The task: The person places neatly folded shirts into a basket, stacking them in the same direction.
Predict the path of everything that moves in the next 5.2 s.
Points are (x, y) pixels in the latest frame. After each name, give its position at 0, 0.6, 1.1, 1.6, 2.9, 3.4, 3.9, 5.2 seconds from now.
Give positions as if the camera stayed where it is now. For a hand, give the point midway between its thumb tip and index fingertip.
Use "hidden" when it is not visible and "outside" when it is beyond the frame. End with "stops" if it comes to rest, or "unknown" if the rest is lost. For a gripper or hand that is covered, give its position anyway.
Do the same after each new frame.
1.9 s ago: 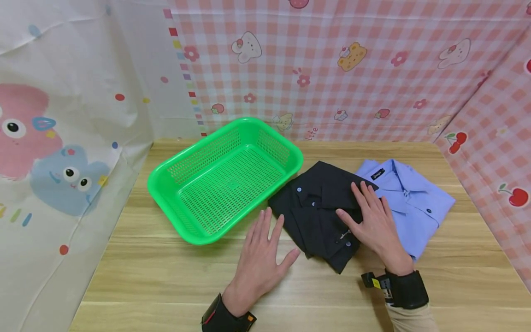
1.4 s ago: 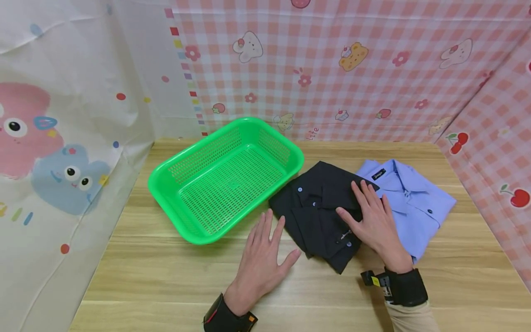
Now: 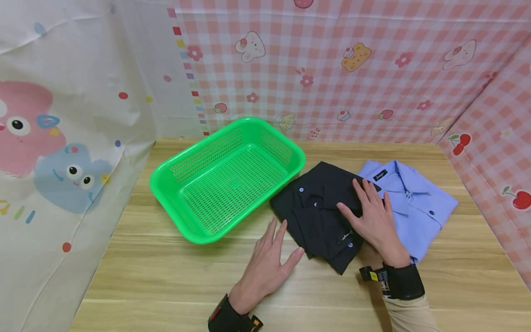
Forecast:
left hand: (291, 231) (290, 229) (289, 228) (288, 227) (282, 223) stops
right hand: (341, 191) (344, 189) (346, 188) (349, 187) (356, 187) stops

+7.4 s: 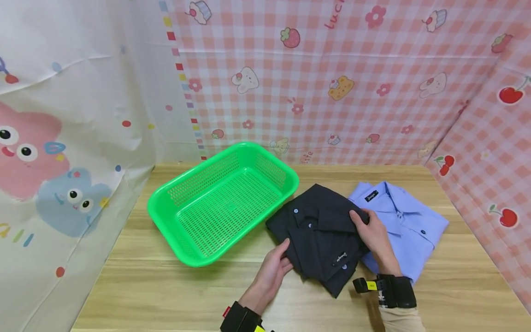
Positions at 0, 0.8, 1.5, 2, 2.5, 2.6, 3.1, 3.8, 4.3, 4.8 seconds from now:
folded black shirt: (319, 233) (319, 233) (319, 233) (319, 233) (321, 230) (321, 231) (325, 229) (329, 229) (331, 227) (329, 224)
left hand: (288, 235) (288, 236) (291, 234) (292, 233) (294, 230) (294, 230) (298, 231) (303, 228) stops
right hand: (352, 208) (351, 208) (352, 207) (351, 203) (354, 200) (355, 201) (360, 199) (365, 198) stops

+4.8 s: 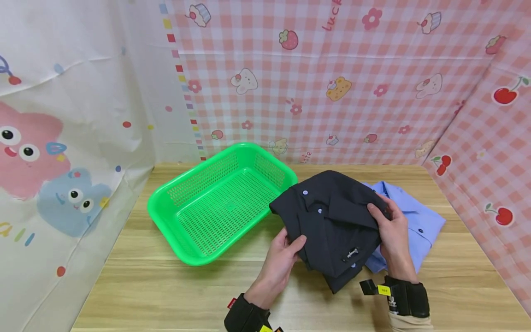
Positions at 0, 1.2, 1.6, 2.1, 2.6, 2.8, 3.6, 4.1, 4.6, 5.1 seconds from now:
folded black shirt: (328, 223) (320, 216) (316, 214) (311, 212) (304, 210) (301, 210) (296, 208) (293, 206) (288, 203) (284, 201)
left hand: (302, 225) (292, 219) (289, 216) (284, 216) (276, 214) (274, 213) (268, 212) (266, 210) (262, 208) (258, 207)
right hand: (364, 195) (358, 190) (357, 189) (351, 186) (345, 184) (342, 185) (337, 183) (335, 182) (331, 178) (327, 177)

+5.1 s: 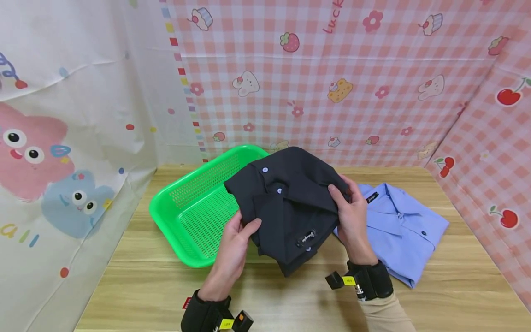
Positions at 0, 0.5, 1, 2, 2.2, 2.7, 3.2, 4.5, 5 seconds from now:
folded black shirt: (285, 203) (279, 201) (272, 199) (257, 196) (253, 196) (244, 196) (236, 195) (226, 191) (222, 189)
left hand: (259, 208) (252, 207) (246, 207) (233, 206) (229, 206) (220, 205) (213, 204) (200, 195) (196, 193)
right hand: (328, 178) (321, 176) (313, 174) (298, 172) (294, 173) (285, 172) (279, 172) (268, 169) (265, 167)

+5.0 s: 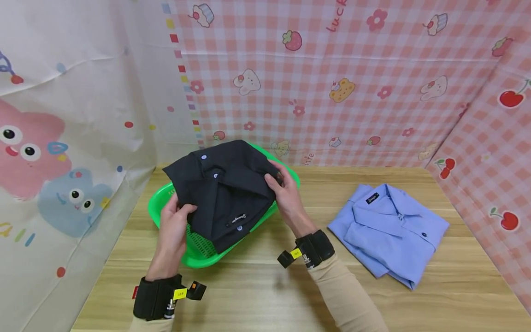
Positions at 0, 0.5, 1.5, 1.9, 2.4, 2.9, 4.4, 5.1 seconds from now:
folded black shirt: (222, 189) (220, 191) (221, 197) (222, 198) (223, 203) stops
left hand: (196, 192) (194, 195) (196, 200) (198, 202) (198, 203) (200, 203) (195, 201) (210, 207)
right hand: (265, 167) (260, 169) (253, 175) (253, 175) (252, 178) (251, 180) (257, 176) (256, 180)

